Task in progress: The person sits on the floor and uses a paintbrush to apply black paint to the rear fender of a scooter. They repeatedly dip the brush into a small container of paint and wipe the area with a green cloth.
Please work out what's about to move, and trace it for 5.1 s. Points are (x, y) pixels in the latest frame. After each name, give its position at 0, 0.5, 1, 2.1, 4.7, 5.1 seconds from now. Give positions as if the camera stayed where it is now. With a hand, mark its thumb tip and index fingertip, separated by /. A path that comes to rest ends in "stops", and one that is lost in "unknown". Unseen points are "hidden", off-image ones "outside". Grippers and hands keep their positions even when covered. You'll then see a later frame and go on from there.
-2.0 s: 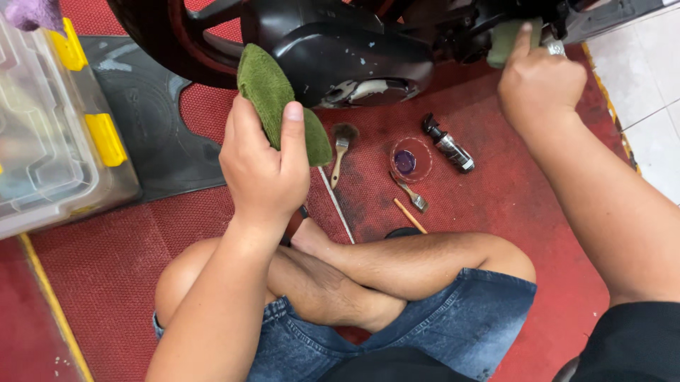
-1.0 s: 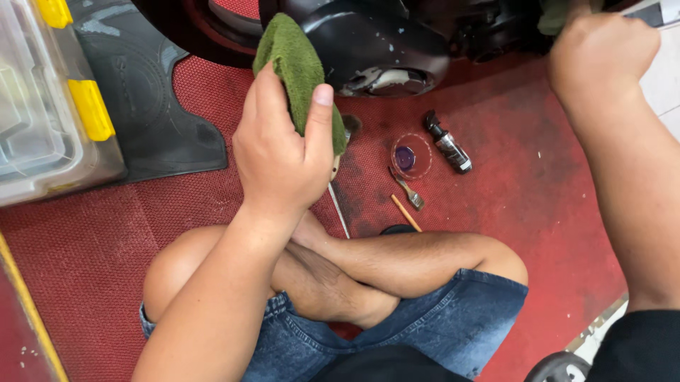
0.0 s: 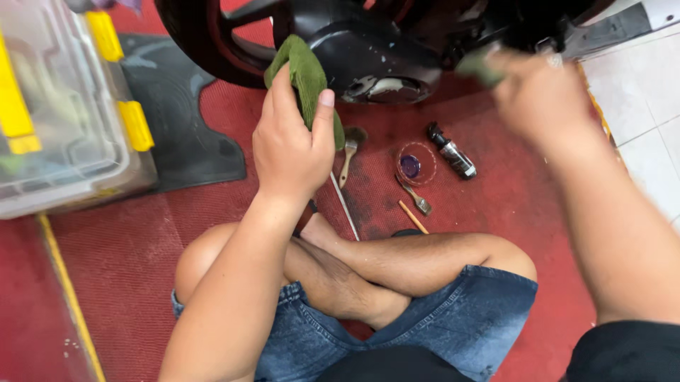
green microfiber cloth: (306, 85) (333, 110) (381, 119) (294, 82) (285, 84) (222, 83)
small green scouring pad: (480, 66) (456, 212) (430, 199) hidden hidden (446, 122)
left hand: (328, 94)/(291, 63) (326, 85)/(317, 75) (387, 111)/(370, 89) (292, 88)/(287, 72) (279, 85)/(272, 67) (196, 68)/(188, 49)
right hand: (506, 81)/(498, 64) (458, 215)/(463, 203) (430, 201)/(430, 184) outside outside (453, 117)/(452, 105)

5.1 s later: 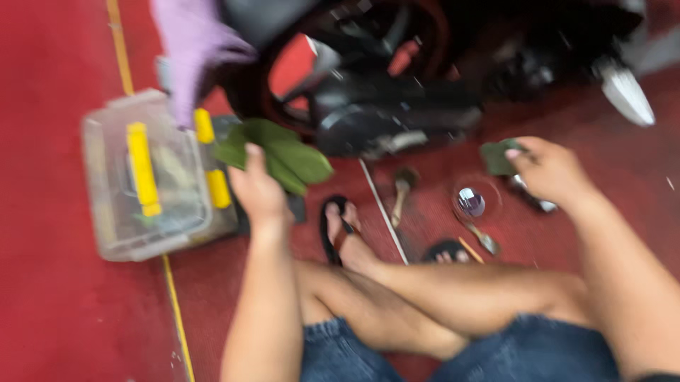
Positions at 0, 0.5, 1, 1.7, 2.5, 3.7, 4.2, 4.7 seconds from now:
green microfiber cloth: (274, 154) (254, 154) (253, 141) (265, 148) (262, 151) (261, 137) stops
small green scouring pad: (499, 158) (413, 240) stops
long orange-handled paintbrush: (471, 250) (471, 250) (482, 261) (476, 239) (528, 183) (467, 79) (398, 40) hidden
left hand: (253, 147)/(249, 132) (234, 148)/(227, 135) (251, 131)/(245, 121) (262, 134)/(259, 127) (254, 138)/(247, 128) (264, 130)/(261, 131) (275, 128)/(271, 132) (272, 131)/(270, 134)
right hand: (508, 152)/(507, 139) (445, 212)/(440, 205) (467, 239)/(468, 239) (461, 239)/(472, 234) (504, 184)/(515, 187) (454, 72)/(451, 67) (374, 24)/(375, 16) unknown

